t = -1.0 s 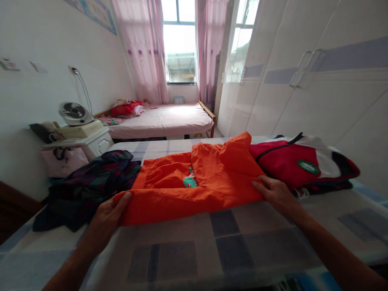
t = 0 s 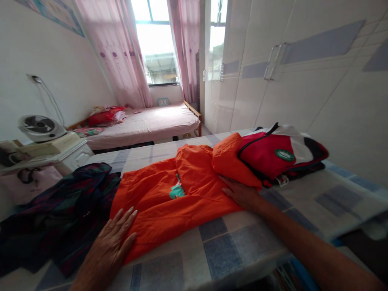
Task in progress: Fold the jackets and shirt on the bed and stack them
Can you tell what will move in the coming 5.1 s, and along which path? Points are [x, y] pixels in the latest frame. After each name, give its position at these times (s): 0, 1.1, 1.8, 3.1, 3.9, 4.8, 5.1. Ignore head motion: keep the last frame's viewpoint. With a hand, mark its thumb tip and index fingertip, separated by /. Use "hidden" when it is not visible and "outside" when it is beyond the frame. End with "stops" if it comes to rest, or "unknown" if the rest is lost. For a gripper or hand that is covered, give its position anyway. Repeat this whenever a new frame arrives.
orange hooded jacket: [182, 196] [184, 195] [185, 196] [184, 200] [189, 204] [190, 201] [189, 200]
left hand: [135, 236]/[138, 212] [183, 145]/[185, 147] [142, 205]/[144, 197] [143, 175]/[143, 166] [127, 211]/[139, 206] [177, 166]/[177, 173] [197, 160]/[195, 159]
right hand: [225, 189]/[219, 174] [227, 190]/[220, 176] [227, 190]/[224, 174] [200, 145]/[203, 151] [223, 174]/[217, 170] [218, 172]/[215, 172] [219, 172]/[215, 173]

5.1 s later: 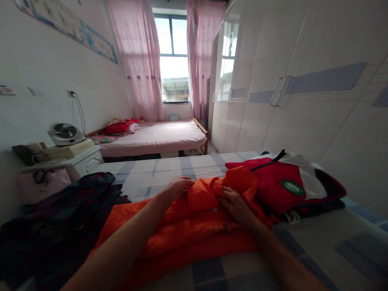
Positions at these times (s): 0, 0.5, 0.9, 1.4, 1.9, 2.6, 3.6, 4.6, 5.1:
orange hooded jacket: [185, 226] [186, 221] [181, 225] [180, 229] [184, 229] [188, 229] [173, 231] [194, 229] [188, 240]
left hand: [197, 181]/[196, 180] [179, 216]/[177, 195] [167, 260]/[161, 230] [152, 241]/[157, 215] [120, 228]/[133, 218] [183, 250]/[183, 224] [210, 203]/[215, 185] [225, 225]/[221, 206] [186, 238]/[190, 222]
right hand: [220, 198]/[215, 198] [219, 197]/[215, 189] [209, 174]/[211, 182] [210, 199]/[207, 196] [225, 196]/[221, 186] [263, 175]/[250, 171] [217, 196]/[212, 195] [251, 207]/[245, 208] [178, 213]/[177, 196]

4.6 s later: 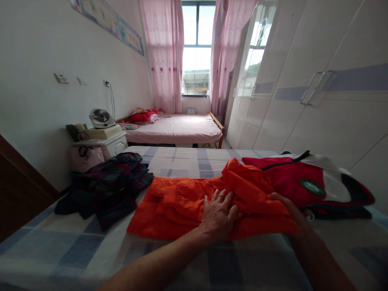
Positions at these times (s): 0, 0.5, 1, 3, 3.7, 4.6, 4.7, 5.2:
orange hooded jacket: [209, 206] hidden [178, 225] [208, 206] [207, 205] [224, 209] [239, 203] [291, 175]
left hand: [238, 206]/[235, 192] [206, 207]/[209, 197] unknown
right hand: [265, 196]/[258, 196] [203, 185]/[200, 175] [183, 191]/[175, 185] [211, 182]/[205, 180] [195, 212]/[188, 192] [226, 194]/[218, 185] [233, 184]/[225, 173] unknown

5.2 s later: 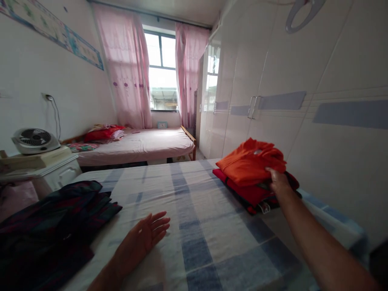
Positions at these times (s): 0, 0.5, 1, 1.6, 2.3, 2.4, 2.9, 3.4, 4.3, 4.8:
orange hooded jacket: [247, 176] [257, 167] [261, 164] [236, 167] stops
dark plaid shirt: [55, 228] [55, 228] [55, 228] [55, 228] [35, 243] [35, 243] [83, 224] [166, 244] [161, 236] [101, 236]
left hand: [154, 216]/[165, 213] [154, 218]/[164, 214] [154, 219]/[164, 214] [153, 220]/[163, 217] [87, 211]/[61, 205] [81, 215]/[59, 212] [155, 224]/[162, 213] [137, 217]/[137, 205] [126, 193]/[127, 194] outside

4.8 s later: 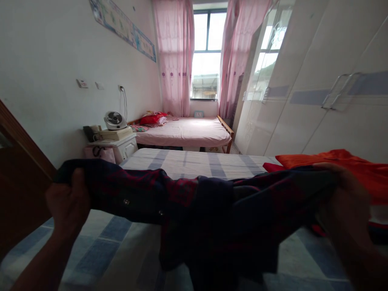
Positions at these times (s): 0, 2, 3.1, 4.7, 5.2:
dark plaid shirt: [203, 214] [208, 194] [214, 206] [205, 233] [203, 234]
left hand: [85, 170]/[92, 177] [160, 169]/[161, 161] [132, 211]/[141, 208] unknown
right hand: [312, 175]/[310, 165] [279, 151]/[280, 144] [332, 210]/[317, 205] [283, 205]/[275, 198] [247, 191]/[245, 189]

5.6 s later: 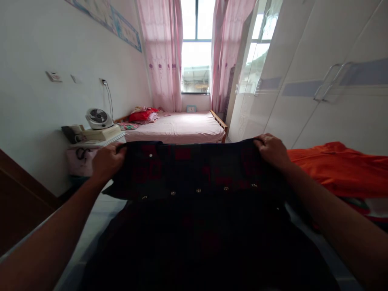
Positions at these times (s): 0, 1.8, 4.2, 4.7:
dark plaid shirt: [197, 214] [198, 223] [197, 154] [196, 189]
left hand: [126, 150]/[126, 148] [136, 188]/[134, 196] unknown
right hand: [256, 142]/[253, 140] [255, 191]/[251, 189] [287, 146]/[286, 133] [265, 205]/[261, 199]

